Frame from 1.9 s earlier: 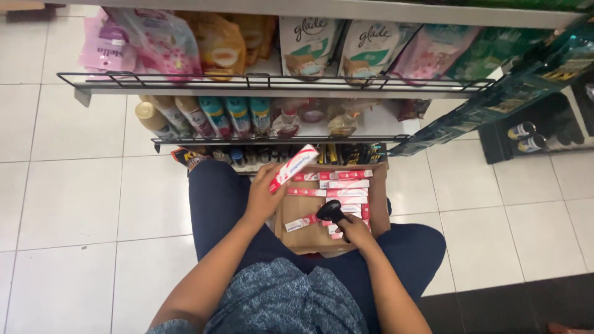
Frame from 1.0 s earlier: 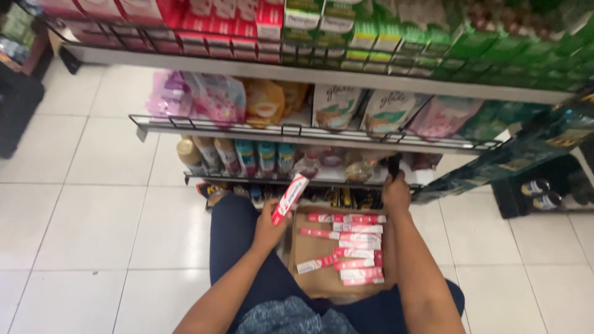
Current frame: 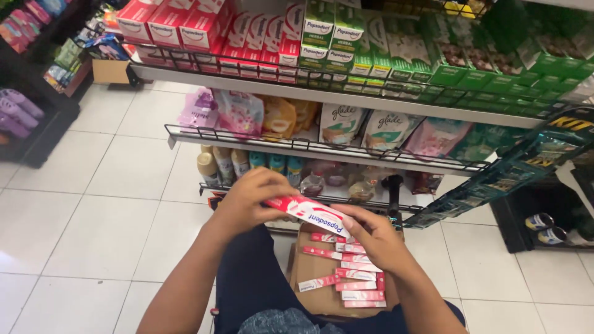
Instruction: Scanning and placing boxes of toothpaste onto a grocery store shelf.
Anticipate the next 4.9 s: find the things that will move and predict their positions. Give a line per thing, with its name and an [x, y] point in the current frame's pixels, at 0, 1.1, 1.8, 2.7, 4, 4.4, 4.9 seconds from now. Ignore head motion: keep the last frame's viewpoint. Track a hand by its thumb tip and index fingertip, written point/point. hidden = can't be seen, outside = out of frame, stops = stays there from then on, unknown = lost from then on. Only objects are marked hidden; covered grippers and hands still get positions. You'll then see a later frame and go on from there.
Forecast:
red and white Pepsodent toothpaste box: [311, 214] [319, 216] [298, 179] [258, 42] [274, 27] stops
left hand: [287, 218]/[294, 193] [282, 252]/[300, 212] [274, 232]/[273, 192] [269, 67]/[248, 43] [275, 54]/[274, 46] [276, 55]/[274, 45] [264, 104]/[264, 81]
right hand: [345, 221]/[334, 209] [357, 175]/[350, 172] [369, 163]/[367, 127] [391, 170]/[386, 143] [387, 174]/[377, 152] [386, 175]/[375, 157] [394, 202]/[383, 192]

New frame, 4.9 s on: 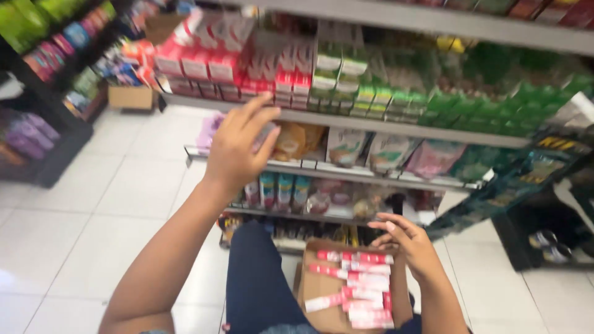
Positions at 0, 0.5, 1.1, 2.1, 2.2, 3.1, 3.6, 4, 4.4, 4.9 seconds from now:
black handheld barcode scanner: [396, 204] [396, 204] [396, 204] [396, 204] [396, 204] [396, 204] [396, 204] [396, 204] [403, 211] [401, 249]
red and white Pepsodent toothpaste box: [325, 302] [325, 302] [325, 302] [325, 302] [325, 302] [325, 302] [293, 296] [302, 266] [308, 269] [312, 261]
open cardboard carton: [353, 288] [336, 280] [339, 295] [321, 288] [318, 289] [322, 269] [317, 274] [318, 274] stops
left hand: [275, 131]/[275, 112] [284, 283]/[287, 271] [289, 288]/[287, 276] [275, 291]/[273, 290] [271, 291]/[269, 290] [284, 261]/[274, 237] [289, 312]/[288, 306] [296, 291]/[301, 282] [306, 278]/[302, 276] [313, 273]/[315, 270]
right hand: [391, 226]/[380, 216] [398, 293]/[394, 292] [389, 307]/[398, 300] [368, 292]/[371, 285] [364, 291]/[366, 282] [371, 283]/[381, 279] [363, 296]/[363, 289] [371, 280]/[371, 278] [398, 225]/[420, 226] [382, 275]/[392, 265]

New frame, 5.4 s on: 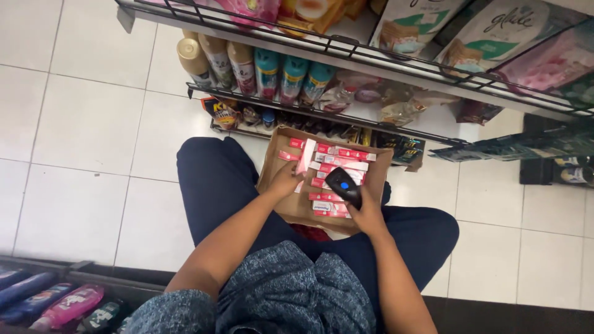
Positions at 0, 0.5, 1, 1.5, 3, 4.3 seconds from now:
black handheld barcode scanner: [346, 188] [330, 201] [332, 202] [331, 201] [432, 121] [426, 129]
red and white Pepsodent toothpaste box: [303, 165] [303, 159] [302, 161] [303, 162] [318, 171] [328, 168]
left hand: [302, 175]/[300, 161] [302, 163]/[303, 159] [299, 162]/[297, 158] [299, 161]/[298, 157] [311, 191]/[318, 171] [326, 230]/[318, 165]
right hand: [347, 203]/[354, 189] [336, 217]/[336, 200] [338, 218]/[337, 202] [338, 217]/[337, 202] [416, 136]/[444, 132] [346, 195]/[342, 164]

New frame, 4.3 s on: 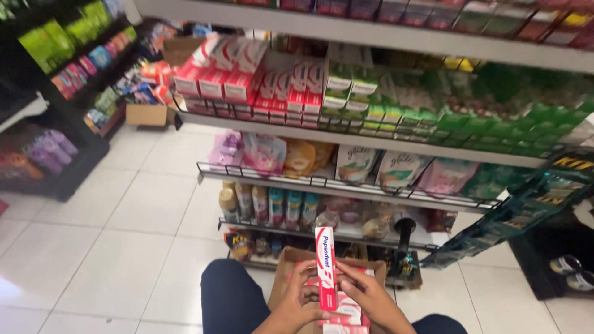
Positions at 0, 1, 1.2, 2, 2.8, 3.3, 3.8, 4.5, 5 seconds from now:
red and white Pepsodent toothpaste box: [326, 268] [269, 96] [270, 89] [279, 82] [273, 91] hidden hidden hidden hidden
red and white Pepsodent toothpaste box: [299, 282] [299, 282] [299, 282] [299, 282] [299, 282] [299, 282] [300, 286] [311, 305] [324, 303]
left hand: [328, 317]/[316, 262] [262, 120]/[251, 96] [269, 112]/[271, 94] [276, 104]/[279, 99] [257, 260]/[264, 249] [224, 291]/[219, 285] [223, 274]/[220, 277] [290, 300]/[281, 312] [325, 317]/[321, 305]
right hand: [340, 284]/[335, 262] [376, 271]/[363, 257] [375, 270]/[362, 257] [376, 271]/[363, 260] [370, 287]/[359, 280] [326, 306]/[329, 298] [305, 304]/[305, 292] [319, 322]/[321, 298] [418, 262]/[437, 265]

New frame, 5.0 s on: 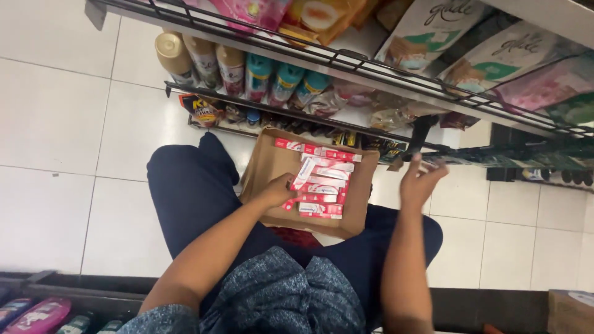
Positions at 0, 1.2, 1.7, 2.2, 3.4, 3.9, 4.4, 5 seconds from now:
black handheld barcode scanner: [420, 135] [312, 205] [315, 207] [328, 194] [359, 184] [417, 123] [413, 118] [420, 123]
red and white Pepsodent toothpaste box: [299, 182] [288, 168] [284, 168] [288, 170] [289, 177] [297, 180] [291, 180] [286, 162]
left hand: [299, 195]/[295, 182] [290, 166]/[291, 164] [280, 157]/[291, 165] [285, 161]/[293, 170] [288, 167]/[293, 174] [298, 193]/[297, 177] [292, 188]/[297, 171] [302, 235]/[289, 186]
right hand: [414, 154]/[432, 158] [323, 220]/[321, 199] [326, 221]/[321, 201] [332, 207]/[336, 193] [352, 200]/[360, 188] [412, 131]/[420, 132] [409, 129]/[430, 126] [403, 157]/[408, 153]

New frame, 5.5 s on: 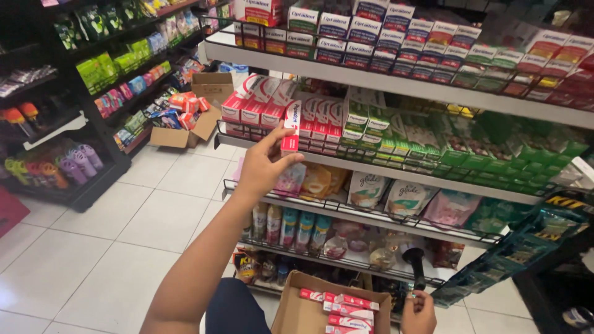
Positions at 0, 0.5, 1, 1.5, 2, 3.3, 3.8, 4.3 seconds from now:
red and white Pepsodent toothpaste box: [291, 125] [292, 110] [289, 109] [294, 103] [291, 109] stops
left hand: [299, 159]/[294, 131] [297, 135]/[291, 120] [289, 136]/[291, 133] [289, 131]/[292, 124] [277, 122]/[285, 117] [203, 77]/[193, 76] [225, 96]/[227, 107] [230, 96]/[227, 112]
right hand: [408, 293]/[413, 291] [409, 295]/[415, 292] [404, 292]/[409, 290] [403, 291]/[409, 289] [403, 294]/[408, 291] [403, 300]/[408, 296] stops

